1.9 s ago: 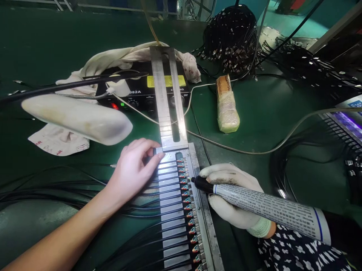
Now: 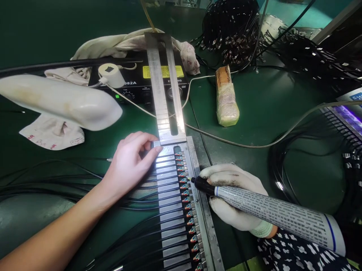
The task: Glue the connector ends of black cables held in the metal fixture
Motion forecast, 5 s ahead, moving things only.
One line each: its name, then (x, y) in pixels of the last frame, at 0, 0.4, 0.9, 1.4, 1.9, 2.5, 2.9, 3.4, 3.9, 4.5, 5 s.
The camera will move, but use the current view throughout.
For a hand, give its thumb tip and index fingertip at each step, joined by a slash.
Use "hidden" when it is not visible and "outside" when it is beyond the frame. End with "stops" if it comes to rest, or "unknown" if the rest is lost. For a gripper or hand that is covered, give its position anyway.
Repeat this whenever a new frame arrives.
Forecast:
glue dispenser pen with printed wrap and black nozzle: (268, 209) (266, 208) (265, 206) (265, 206) (268, 209) (279, 228) (270, 218) (274, 221) (273, 220) (270, 217) (294, 245)
right hand: (211, 195)/(209, 187) (210, 195)/(208, 185) (210, 192)/(207, 183) (209, 193)/(207, 182) (211, 195)/(209, 186) (216, 207)/(214, 197) (212, 205)/(210, 192) (215, 203)/(210, 195) (216, 203)/(210, 195) (212, 200)/(211, 191) (224, 216)/(223, 204)

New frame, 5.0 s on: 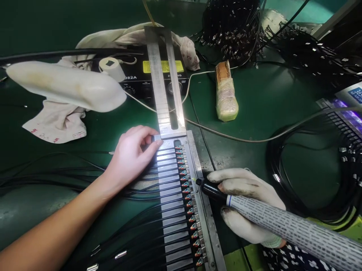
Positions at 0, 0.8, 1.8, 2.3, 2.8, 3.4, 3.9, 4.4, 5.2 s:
glue dispenser pen with printed wrap and black nozzle: (286, 224) (273, 217) (272, 215) (279, 230) (280, 230) (279, 230) (277, 227) (291, 252) (286, 247)
right hand: (221, 203)/(220, 191) (218, 200)/(213, 192) (216, 200)/(214, 189) (218, 207)/(214, 199) (220, 210)/(213, 201) (219, 211)/(215, 201) (216, 209)/(212, 196) (225, 227)/(221, 214) (221, 222)/(218, 210)

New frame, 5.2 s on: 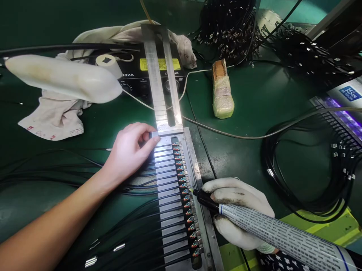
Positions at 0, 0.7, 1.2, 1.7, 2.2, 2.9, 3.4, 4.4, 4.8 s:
glue dispenser pen with printed wrap and black nozzle: (275, 233) (272, 228) (276, 231) (278, 244) (278, 244) (277, 241) (282, 244) (286, 258) (286, 258)
right hand: (216, 214)/(213, 202) (215, 210)/(211, 198) (217, 214)/(214, 200) (218, 220)/(214, 208) (223, 219)/(216, 213) (221, 215)/(215, 210) (223, 220)/(219, 210) (225, 229)/(219, 221) (226, 229)/(219, 221)

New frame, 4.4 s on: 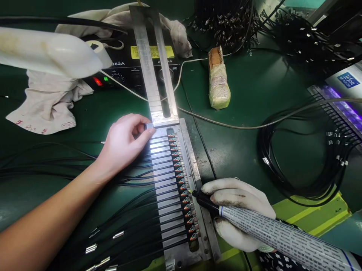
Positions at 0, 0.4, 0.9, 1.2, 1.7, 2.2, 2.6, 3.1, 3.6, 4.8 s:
glue dispenser pen with printed wrap and black nozzle: (275, 235) (276, 235) (273, 231) (275, 233) (287, 246) (290, 245) (294, 247) (293, 246) (288, 241) (299, 264)
right hand: (220, 213)/(213, 206) (221, 213)/(213, 205) (218, 210)/(212, 201) (218, 211)/(213, 203) (227, 223)/(222, 214) (229, 222)/(223, 214) (233, 223)/(226, 216) (234, 223)/(226, 214) (228, 221)/(222, 209) (233, 236)/(230, 228)

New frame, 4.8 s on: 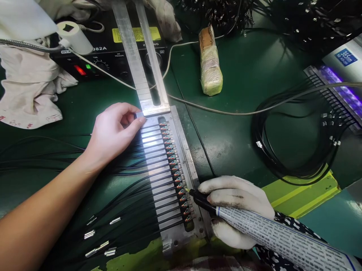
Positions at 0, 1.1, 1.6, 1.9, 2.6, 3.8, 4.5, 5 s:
glue dispenser pen with printed wrap and black nozzle: (272, 234) (271, 232) (277, 250) (275, 247) (279, 250) (288, 269) (285, 264) (287, 266)
right hand: (215, 214)/(210, 206) (215, 211)/(210, 203) (218, 226)/(212, 219) (218, 222)/(211, 216) (221, 225)/(215, 219) (223, 240)/(218, 230) (222, 234)/(215, 227) (222, 238)/(217, 228)

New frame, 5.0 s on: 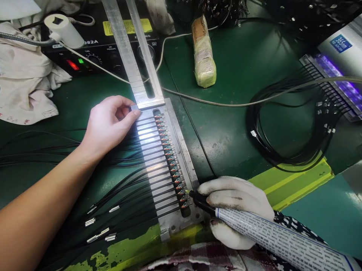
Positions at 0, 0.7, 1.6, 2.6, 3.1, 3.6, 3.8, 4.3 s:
glue dispenser pen with printed wrap and black nozzle: (272, 238) (268, 232) (277, 250) (278, 251) (276, 247) (283, 255) (289, 268) (283, 262)
right hand: (214, 218)/(209, 209) (214, 215)/(208, 206) (218, 229)/(213, 218) (220, 228)/(213, 219) (216, 224)/(211, 215) (220, 230)/(214, 221) (225, 239)/(219, 231) (220, 234)/(214, 226)

